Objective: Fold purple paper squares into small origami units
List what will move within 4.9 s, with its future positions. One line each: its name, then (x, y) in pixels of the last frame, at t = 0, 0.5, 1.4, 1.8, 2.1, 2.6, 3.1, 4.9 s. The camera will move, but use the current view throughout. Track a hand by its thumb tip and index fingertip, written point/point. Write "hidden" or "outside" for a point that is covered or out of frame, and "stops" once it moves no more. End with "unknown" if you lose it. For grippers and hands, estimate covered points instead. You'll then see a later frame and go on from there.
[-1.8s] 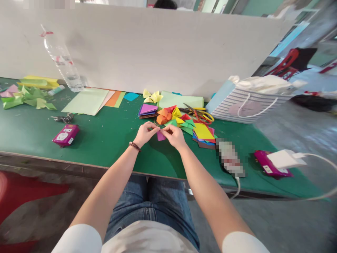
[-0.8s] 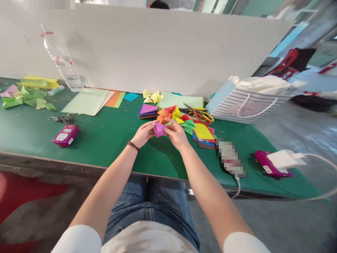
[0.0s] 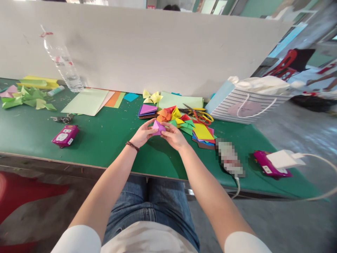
small folded purple origami unit: (158, 128) (159, 128) (159, 130) (156, 131) (155, 132) (182, 134) stops
purple paper square: (149, 109) (149, 109) (149, 109) (149, 109) (149, 109) (149, 109) (149, 109) (132, 133)
left hand: (158, 130)/(157, 119) (156, 126)/(156, 120) (158, 133)/(158, 129) (155, 131)/(153, 130) (155, 129)/(154, 129) (147, 124)/(147, 118) (151, 110)/(148, 106) (161, 117)/(168, 114)
right hand: (161, 132)/(161, 124) (161, 132)/(159, 123) (160, 132)/(160, 131) (160, 131)/(157, 129) (159, 130)/(156, 129) (190, 138)/(184, 137) (188, 141)/(182, 139) (174, 147)/(153, 125)

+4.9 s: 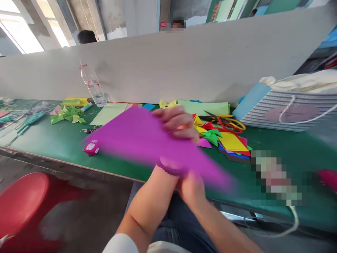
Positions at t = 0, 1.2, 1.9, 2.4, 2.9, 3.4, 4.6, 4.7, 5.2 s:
purple paper square: (153, 144) (176, 141) (180, 140) (181, 140) (180, 140) (180, 140) (182, 151) (183, 153) (177, 144)
left hand: (182, 129)/(189, 125) (171, 136)/(172, 124) (183, 146)/(183, 128) (183, 138)/(184, 131) (181, 137)/(183, 130) (182, 138)/(182, 131) (177, 136)/(179, 131) (174, 136)/(176, 134) (184, 161)/(187, 159)
right hand: (198, 161)/(173, 137) (189, 142)/(178, 139) (180, 142)/(186, 145) (181, 140)/(190, 146) (181, 138)/(186, 139) (181, 138)/(184, 143) (179, 144)/(189, 149) (181, 147)/(190, 151) (172, 141)/(174, 142)

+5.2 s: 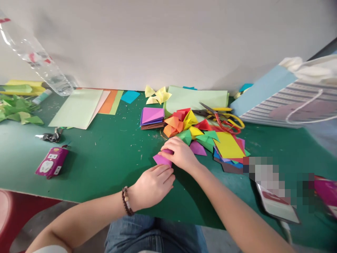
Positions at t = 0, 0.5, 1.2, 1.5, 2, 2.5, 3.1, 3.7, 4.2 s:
purple paper square: (164, 159) (166, 164) (161, 169) (161, 170) (161, 170) (161, 170) (161, 169) (160, 166) (162, 167)
left hand: (173, 186)/(176, 180) (168, 184)/(167, 172) (168, 195)/(166, 184) (169, 195)/(163, 174) (171, 197)/(161, 174) (172, 199)/(163, 174) (159, 186)/(162, 175) stops
right hand: (158, 153)/(161, 152) (165, 151)/(168, 154) (156, 157)/(162, 160) (155, 158)/(162, 161) (154, 159)/(161, 160) (154, 159)/(161, 161) (156, 158)/(157, 154) (162, 174)/(166, 179) (166, 184)/(169, 186)

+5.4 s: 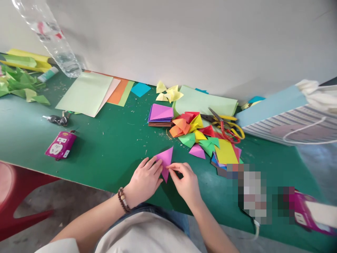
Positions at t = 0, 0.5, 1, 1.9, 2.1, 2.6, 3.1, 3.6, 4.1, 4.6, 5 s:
left hand: (163, 179)/(163, 167) (162, 177)/(164, 167) (161, 177)/(164, 167) (162, 177)/(165, 168) (161, 178)/(165, 168) (161, 177)/(164, 168) (164, 188)/(165, 171) (167, 196)/(169, 179) (167, 196)/(169, 179) (166, 196)/(169, 180) (165, 195)/(163, 174)
right hand: (171, 169)/(169, 168) (175, 155)/(174, 156) (178, 148)/(176, 149) (172, 157)/(171, 159) (171, 162)/(170, 164) (167, 174)/(168, 177) (177, 174)/(174, 171) (170, 163)/(168, 163) (167, 145)/(165, 145) (164, 149)/(164, 152) (168, 174)/(167, 176)

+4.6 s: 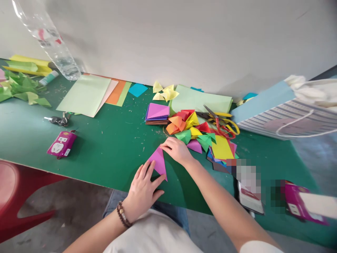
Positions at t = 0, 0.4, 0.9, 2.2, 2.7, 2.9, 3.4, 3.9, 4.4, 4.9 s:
left hand: (163, 191)/(166, 175) (162, 190)/(160, 170) (154, 177)/(155, 164) (165, 176)/(163, 173) (164, 189)/(165, 171) (165, 190)/(170, 179) (163, 182)/(165, 175) (161, 181)/(166, 176) (162, 179)/(164, 165) (162, 178)/(163, 166)
right hand: (161, 146)/(162, 149) (165, 170)/(165, 172) (160, 178)/(159, 163) (173, 175)/(171, 173) (168, 154)/(169, 152) (167, 157)/(165, 152) (164, 156)/(162, 150) (163, 151)/(159, 149) (164, 148)/(164, 148) (162, 148)/(162, 148)

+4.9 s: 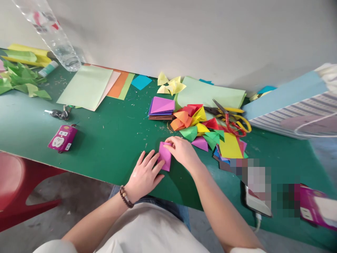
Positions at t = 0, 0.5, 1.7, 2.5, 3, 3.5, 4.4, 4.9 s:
left hand: (164, 175)/(165, 162) (163, 175)/(165, 163) (160, 162)/(163, 160) stops
right hand: (165, 144)/(165, 144) (165, 144)/(165, 145) (164, 145)/(165, 144) (167, 152)/(168, 138) (168, 162)/(166, 151) (167, 163)/(165, 153) (171, 157)/(169, 158) (173, 149)/(172, 153)

